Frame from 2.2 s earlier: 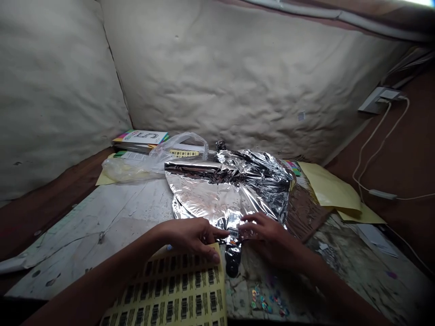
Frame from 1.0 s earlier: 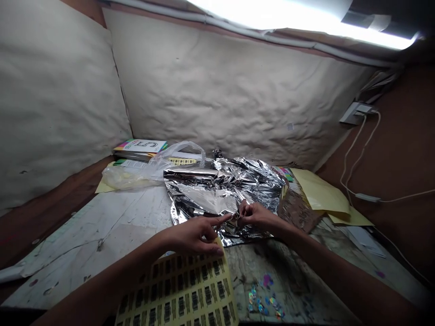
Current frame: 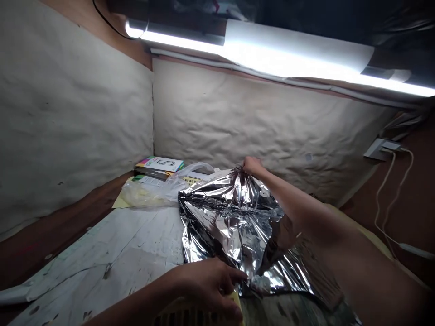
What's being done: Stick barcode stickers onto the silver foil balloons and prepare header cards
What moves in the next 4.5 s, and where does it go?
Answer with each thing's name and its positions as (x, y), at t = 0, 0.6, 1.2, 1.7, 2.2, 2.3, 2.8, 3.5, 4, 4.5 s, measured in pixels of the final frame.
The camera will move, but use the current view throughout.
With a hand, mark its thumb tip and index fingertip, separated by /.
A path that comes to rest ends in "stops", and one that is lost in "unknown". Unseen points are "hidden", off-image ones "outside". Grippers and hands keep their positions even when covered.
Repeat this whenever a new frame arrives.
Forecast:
yellow barcode sticker sheet: (200, 317) (217, 293) (221, 294) (215, 299) (215, 299) (215, 301) (224, 298) outside outside hidden
silver foil balloon: (235, 192) (252, 197) stops
small barcode sticker: hidden hidden hidden hidden hidden hidden (240, 235) (249, 265) (247, 284) (248, 284)
left hand: (239, 323)/(210, 302) (229, 231)/(232, 238) (231, 229)/(227, 233) (229, 233)/(222, 241) (230, 235)/(224, 244) (229, 233)/(218, 245) (224, 223)/(220, 234) outside outside/(251, 321) unknown
right hand: (238, 168)/(241, 168) (232, 211)/(226, 207) (237, 239)/(244, 250) (234, 234)/(231, 235) (236, 236)/(234, 237) (236, 236)/(234, 236) (241, 236)/(241, 237) (251, 278)/(253, 276) (250, 282)/(248, 277) (267, 294)/(254, 288)

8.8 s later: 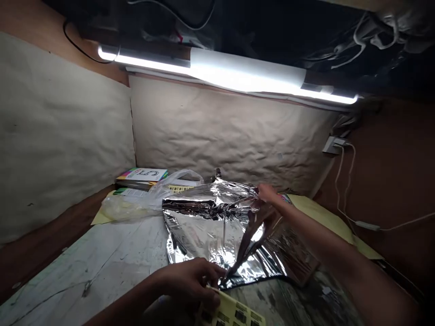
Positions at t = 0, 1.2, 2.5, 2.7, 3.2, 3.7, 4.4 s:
yellow barcode sticker sheet: (230, 312) (221, 315) outside (219, 325) outside outside outside
small barcode sticker: hidden hidden hidden hidden (230, 274) (240, 245) (235, 268)
left hand: (217, 309)/(209, 302) (218, 250)/(213, 258) (225, 268)/(222, 274) (226, 266)/(214, 279) (227, 281)/(213, 297) (217, 325)/(211, 325) outside/(216, 325)
right hand: (253, 192)/(253, 189) (229, 258)/(226, 250) (233, 255)/(229, 256) (234, 261)/(231, 263) (247, 280)/(239, 283) (242, 242)/(245, 246) (243, 272)/(246, 276)

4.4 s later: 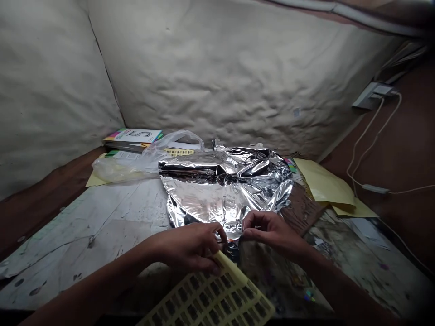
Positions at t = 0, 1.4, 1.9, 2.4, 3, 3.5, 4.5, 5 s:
yellow barcode sticker sheet: (207, 301) (206, 304) (206, 302) (206, 300) (199, 290) (219, 268) (217, 221) (85, 231)
silver foil balloon: (219, 199) (219, 199) (219, 199) (218, 202) (218, 195) (215, 161) (238, 161) (238, 161)
left hand: (221, 277)/(217, 273) (214, 271)/(213, 271) unknown
right hand: (245, 232)/(248, 234) (233, 229)/(236, 232) (244, 221)/(242, 215) (246, 237)/(237, 233) (244, 211)/(244, 213) (228, 143)/(231, 144) (244, 203)/(241, 194) (246, 203)/(246, 182)

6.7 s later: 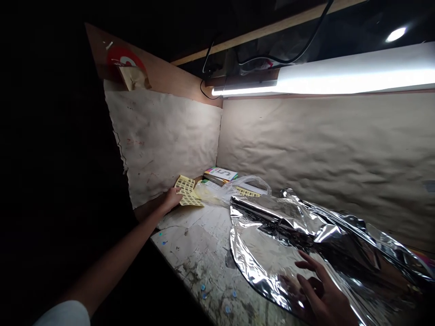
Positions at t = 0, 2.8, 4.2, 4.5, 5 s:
stack of silver foil balloons: (306, 249) (301, 246) (352, 287) (360, 272) (344, 262)
left hand: (186, 191)/(184, 188) (262, 260)/(267, 258) (290, 215)/(294, 215) (299, 210)/(286, 173) (285, 190)/(284, 194)

